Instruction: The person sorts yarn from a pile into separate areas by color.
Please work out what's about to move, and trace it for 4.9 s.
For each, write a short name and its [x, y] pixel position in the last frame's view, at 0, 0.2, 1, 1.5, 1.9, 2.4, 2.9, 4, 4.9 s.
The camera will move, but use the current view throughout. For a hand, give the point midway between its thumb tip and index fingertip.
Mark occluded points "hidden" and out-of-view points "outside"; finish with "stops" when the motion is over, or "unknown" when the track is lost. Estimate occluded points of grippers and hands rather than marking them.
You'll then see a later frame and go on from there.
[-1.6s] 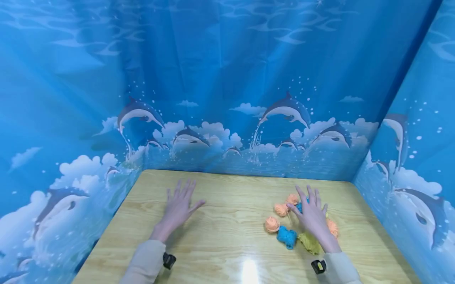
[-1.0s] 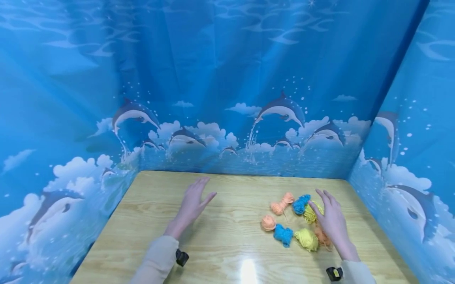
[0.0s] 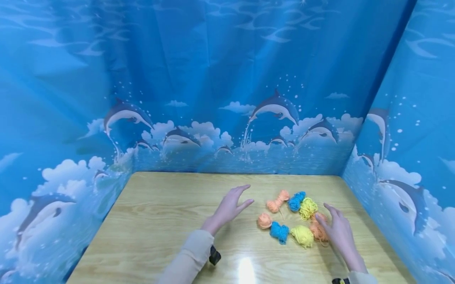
small orange yarn ball: [264, 221] [264, 221] [265, 221] [264, 219] [259, 211] [252, 203] [240, 198] [205, 190] [186, 201]
left hand: [251, 193] [258, 199] [267, 222] [266, 221] [262, 212] [253, 205] [241, 199] [206, 190] [187, 202]
right hand: [320, 210] [319, 214] [321, 219] [322, 220] [321, 220] [320, 219] stops

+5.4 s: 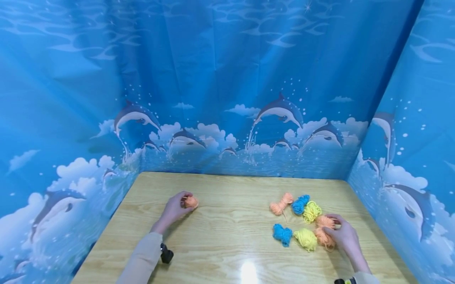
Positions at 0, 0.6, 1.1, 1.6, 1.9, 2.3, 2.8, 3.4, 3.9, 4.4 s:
thick orange yarn bundle: [325, 230] [325, 219] [313, 211] [298, 204] [288, 203] [277, 200] [259, 200] [241, 197] [231, 196] [221, 203]
right hand: [325, 222] [326, 210] [314, 203] [300, 197] [288, 194] [278, 192] [259, 192] [241, 190] [230, 188] [220, 195]

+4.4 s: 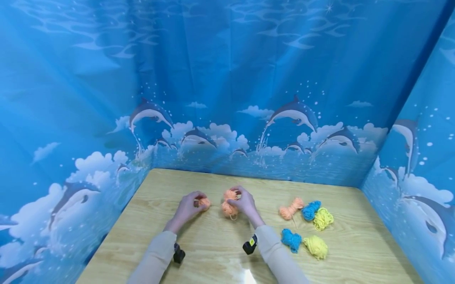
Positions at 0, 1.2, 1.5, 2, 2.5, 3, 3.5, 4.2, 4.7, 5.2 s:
thick orange yarn bundle: [230, 204] [217, 208] stops
right hand: [229, 196] [218, 199] [222, 196] [230, 194] [245, 194] [270, 190] [289, 190] [298, 197] [292, 199] [286, 202]

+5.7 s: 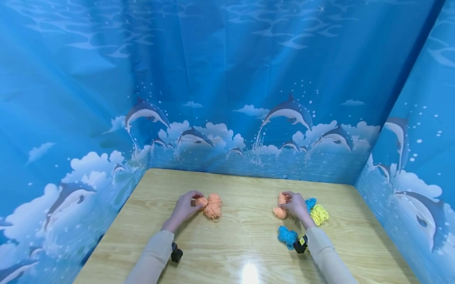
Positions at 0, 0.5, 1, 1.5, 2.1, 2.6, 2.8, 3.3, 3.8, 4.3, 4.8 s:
slim orange yarn bundle: [282, 206] [281, 206] [279, 208] [279, 202] [274, 196] [267, 196] [263, 196] [254, 196] [247, 199] [241, 203] [237, 204]
right hand: [281, 200] [280, 200] [278, 202] [277, 195] [274, 190] [267, 190] [262, 190] [253, 191] [246, 194] [240, 197] [235, 200]

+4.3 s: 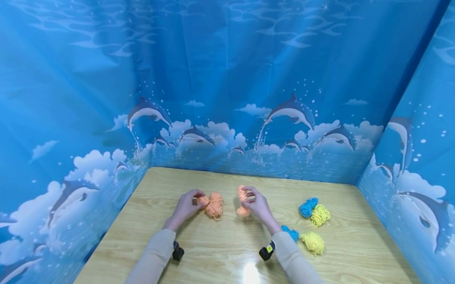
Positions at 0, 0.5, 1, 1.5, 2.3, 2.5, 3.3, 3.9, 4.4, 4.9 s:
slim orange yarn bundle: [243, 202] [239, 203] [236, 207] [230, 207] stops
left hand: [205, 200] [205, 200] [204, 200] [205, 200] [204, 200] [204, 200] [208, 196] [228, 203] [247, 207] [265, 211]
right hand: [241, 197] [237, 199] [235, 202] [231, 203] [230, 202] [233, 199] [248, 197] [267, 198] [286, 196] [299, 195]

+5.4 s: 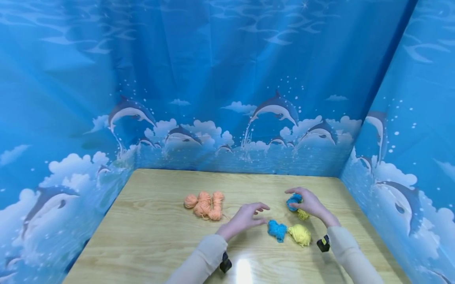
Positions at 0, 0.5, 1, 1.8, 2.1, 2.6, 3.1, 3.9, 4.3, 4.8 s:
blue yarn bundle: [277, 230] [277, 230] [278, 229] [274, 228] [272, 228] [264, 216] [253, 206] [247, 207] stops
blue yarn bundle: [294, 203] [294, 203] [292, 202] [286, 198] [285, 199] [286, 199] [287, 200] [287, 200] [286, 197] [283, 187]
left hand: [268, 216] [278, 226] [280, 231] [276, 231] [273, 230] [265, 218] [255, 208] [248, 208] stops
right hand: [287, 198] [291, 199] [293, 201] [286, 198] [285, 199] [285, 199] [286, 199] [286, 200] [286, 197] [281, 186]

